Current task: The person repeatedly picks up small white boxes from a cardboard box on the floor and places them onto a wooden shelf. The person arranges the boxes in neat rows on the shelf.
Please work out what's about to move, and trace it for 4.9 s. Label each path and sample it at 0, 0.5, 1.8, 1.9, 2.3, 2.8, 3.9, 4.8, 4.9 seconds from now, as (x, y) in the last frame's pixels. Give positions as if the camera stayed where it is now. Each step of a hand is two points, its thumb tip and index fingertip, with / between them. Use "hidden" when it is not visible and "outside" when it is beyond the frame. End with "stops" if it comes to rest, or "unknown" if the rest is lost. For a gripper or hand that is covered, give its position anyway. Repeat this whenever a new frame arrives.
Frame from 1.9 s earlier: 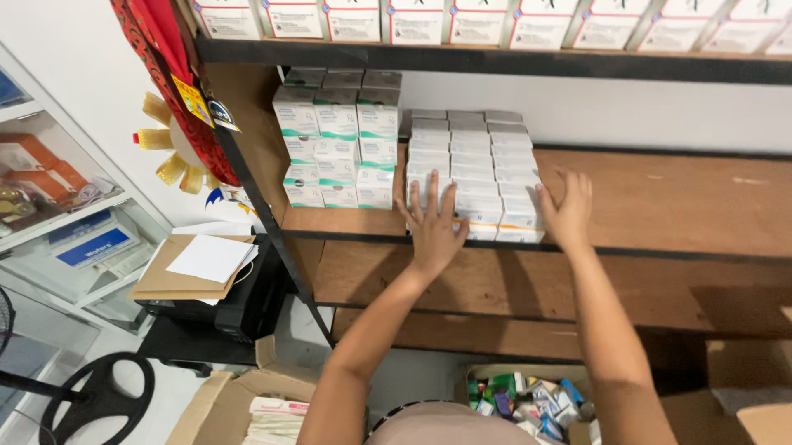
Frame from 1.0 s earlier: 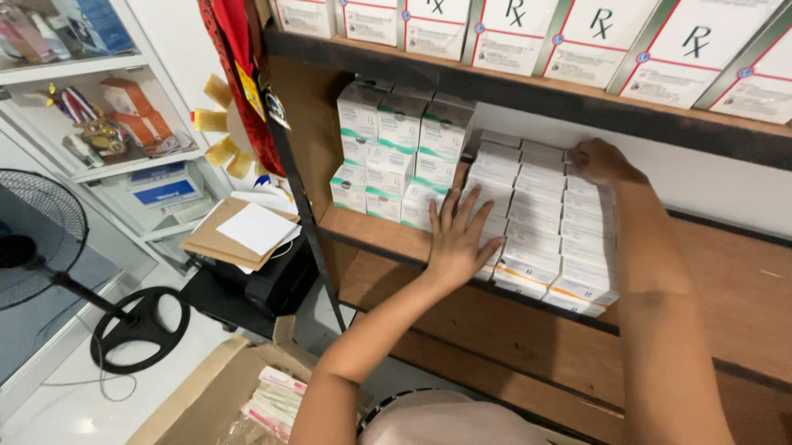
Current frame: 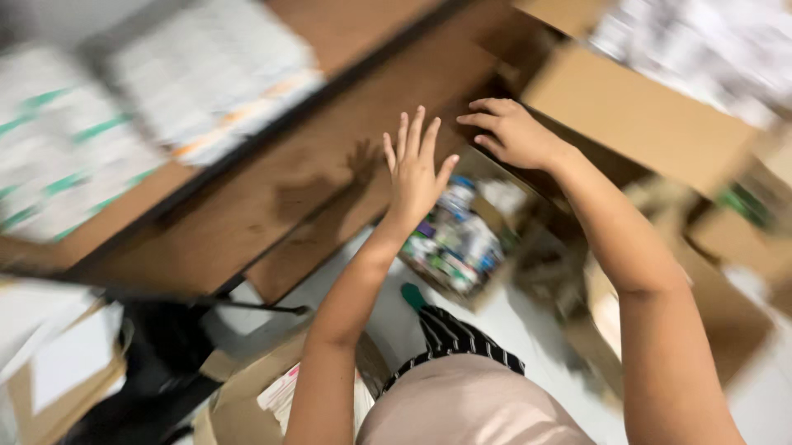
small white box with orange stripe: hidden hidden (648, 286) (635, 286) (595, 286) (602, 251) (183, 123) (111, 25) (111, 25)
small white box with orange stripe: hidden (639, 329) (639, 329) (639, 329) (629, 320) (702, 241) (296, 67) (140, 6) (142, 8)
left hand: (456, 158)/(436, 119) (632, 264)/(648, 228) (630, 295)/(622, 271) (625, 291)/(612, 271) (583, 291)/(571, 269) (585, 255)/(579, 238) (202, 139)/(155, 107) (87, 16)/outside (69, 2)/outside
right hand: (477, 141)/(461, 119) (675, 258)/(676, 241) (652, 296)/(641, 289) (647, 296)/(633, 289) (631, 325)/(638, 305) (688, 253)/(698, 235) (322, 75)/(323, 33) (154, 0)/outside (156, 4)/outside

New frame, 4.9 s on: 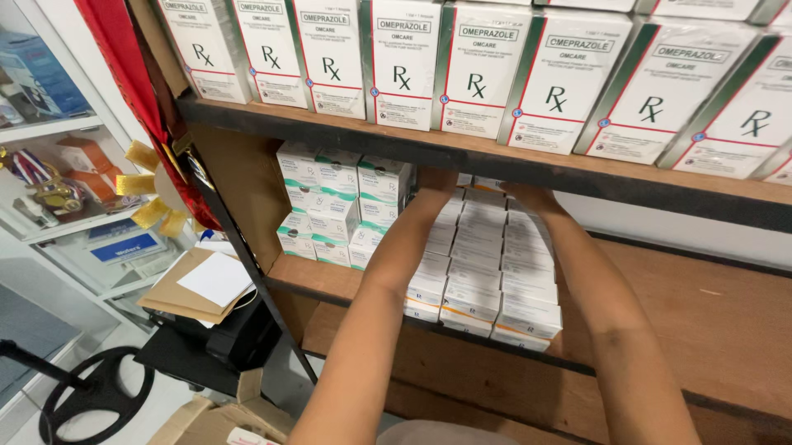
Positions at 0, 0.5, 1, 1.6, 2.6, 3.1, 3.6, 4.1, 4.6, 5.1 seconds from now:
small white box with orange stripe: (462, 180) (457, 187) (454, 186) (456, 184) (462, 204) stops
small white box with orange stripe: (489, 184) (484, 192) (485, 192) (488, 189) (504, 224) stops
left hand: (455, 152)/(454, 141) (451, 175)/(450, 156) (443, 175)/(444, 158) (442, 176)/(442, 165) (537, 353)/(561, 315) outside outside outside outside outside
right hand: (499, 186)/(505, 171) (502, 184)/(503, 167) (498, 186)/(506, 163) (507, 187)/(512, 171) (586, 347)/(592, 327) outside outside outside outside outside

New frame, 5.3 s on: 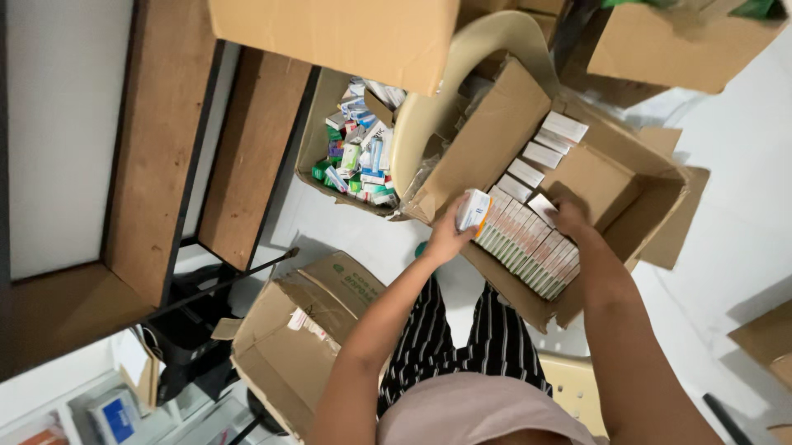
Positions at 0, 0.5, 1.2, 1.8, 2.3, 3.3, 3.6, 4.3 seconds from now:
small white box with orange stripe: (473, 211) (481, 226) outside outside outside outside outside outside
small white box with orange stripe: (543, 209) (611, 206) outside outside outside outside outside outside
left hand: (477, 227)/(466, 193) (480, 233)/(462, 196) outside/(120, 440) outside outside outside outside outside
right hand: (548, 202)/(559, 195) (649, 193)/(601, 175) (193, 444)/(165, 390) outside outside outside outside outside

